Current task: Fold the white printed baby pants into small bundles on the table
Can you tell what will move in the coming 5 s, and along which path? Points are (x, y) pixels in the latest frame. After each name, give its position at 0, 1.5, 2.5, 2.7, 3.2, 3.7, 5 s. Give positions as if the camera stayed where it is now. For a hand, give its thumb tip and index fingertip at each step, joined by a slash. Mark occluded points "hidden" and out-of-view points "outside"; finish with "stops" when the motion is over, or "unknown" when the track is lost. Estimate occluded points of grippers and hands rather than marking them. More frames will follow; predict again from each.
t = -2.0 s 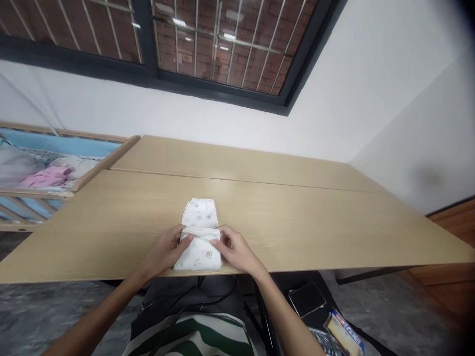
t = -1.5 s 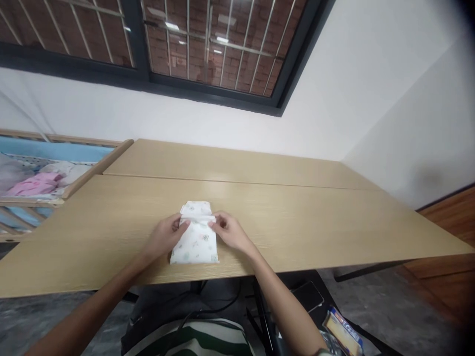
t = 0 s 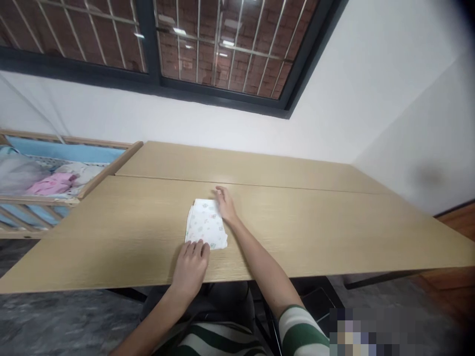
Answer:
white printed baby pants: (206, 223) (209, 210) (208, 207) stops
left hand: (202, 253)/(209, 245) (205, 203)/(202, 205) (201, 206)/(201, 199) (200, 206)/(201, 199) (201, 208)/(201, 200) (202, 208)/(201, 199) (205, 214)/(207, 203)
right hand: (219, 190)/(215, 188) (219, 214)/(214, 207) (220, 197)/(214, 193) (220, 197)/(215, 193) (220, 197)/(215, 193) (220, 197)/(216, 193) (219, 215)/(213, 197)

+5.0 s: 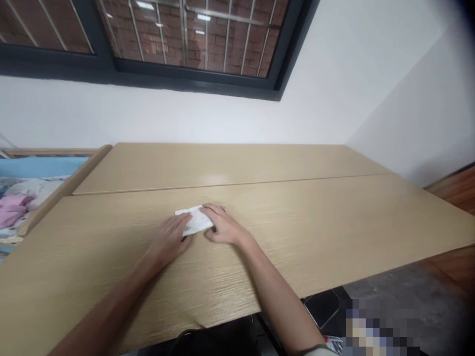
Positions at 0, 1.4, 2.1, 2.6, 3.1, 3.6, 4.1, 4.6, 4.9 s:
white printed baby pants: (195, 221) (190, 219) (191, 220) (194, 221) (193, 229) (193, 233) stops
left hand: (191, 231)/(193, 217) (211, 257)/(212, 235) (209, 252)/(211, 230) (181, 220)/(178, 222) (184, 223)/(180, 226) (185, 224)/(181, 221) (185, 223)/(181, 214) stops
right hand: (209, 230)/(200, 208) (194, 225)/(184, 209) (197, 213)/(192, 200) (200, 211)/(198, 202) (196, 221)/(194, 212) stops

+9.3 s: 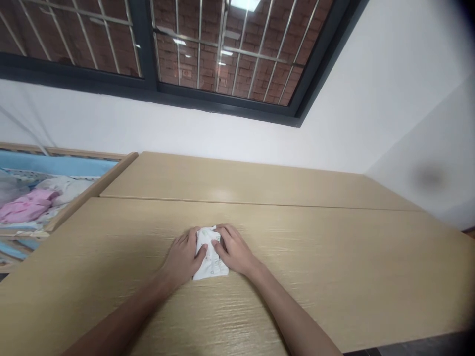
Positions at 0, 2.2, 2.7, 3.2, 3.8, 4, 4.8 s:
white printed baby pants: (210, 253) outside hidden outside (204, 262) (204, 257) (208, 256)
right hand: (215, 241)/(212, 232) outside outside (261, 251)/(257, 237) (234, 211)/(236, 214) (231, 209)/(233, 211) (230, 207)/(227, 203)

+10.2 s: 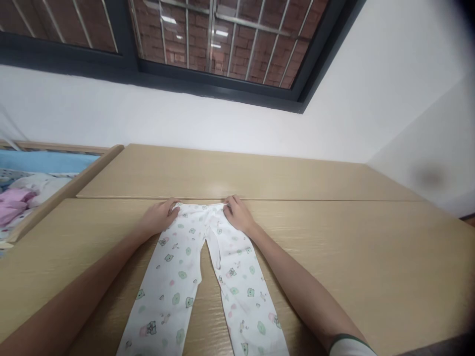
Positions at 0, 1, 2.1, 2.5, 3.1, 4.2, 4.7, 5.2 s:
white printed baby pants: (202, 262) (201, 263) (202, 262) (200, 264) (203, 263) (165, 293) stops
left hand: (177, 208)/(179, 203) (177, 208)/(179, 203) (177, 208)/(179, 202) (181, 206)/(179, 202) outside/(264, 331) outside unknown
right hand: (226, 205)/(224, 204) (226, 205)/(223, 204) (226, 206)/(223, 203) (227, 204)/(227, 199) (228, 202)/(229, 201) (179, 196)/(179, 191) (141, 221)/(142, 210) (136, 316)/(129, 281)

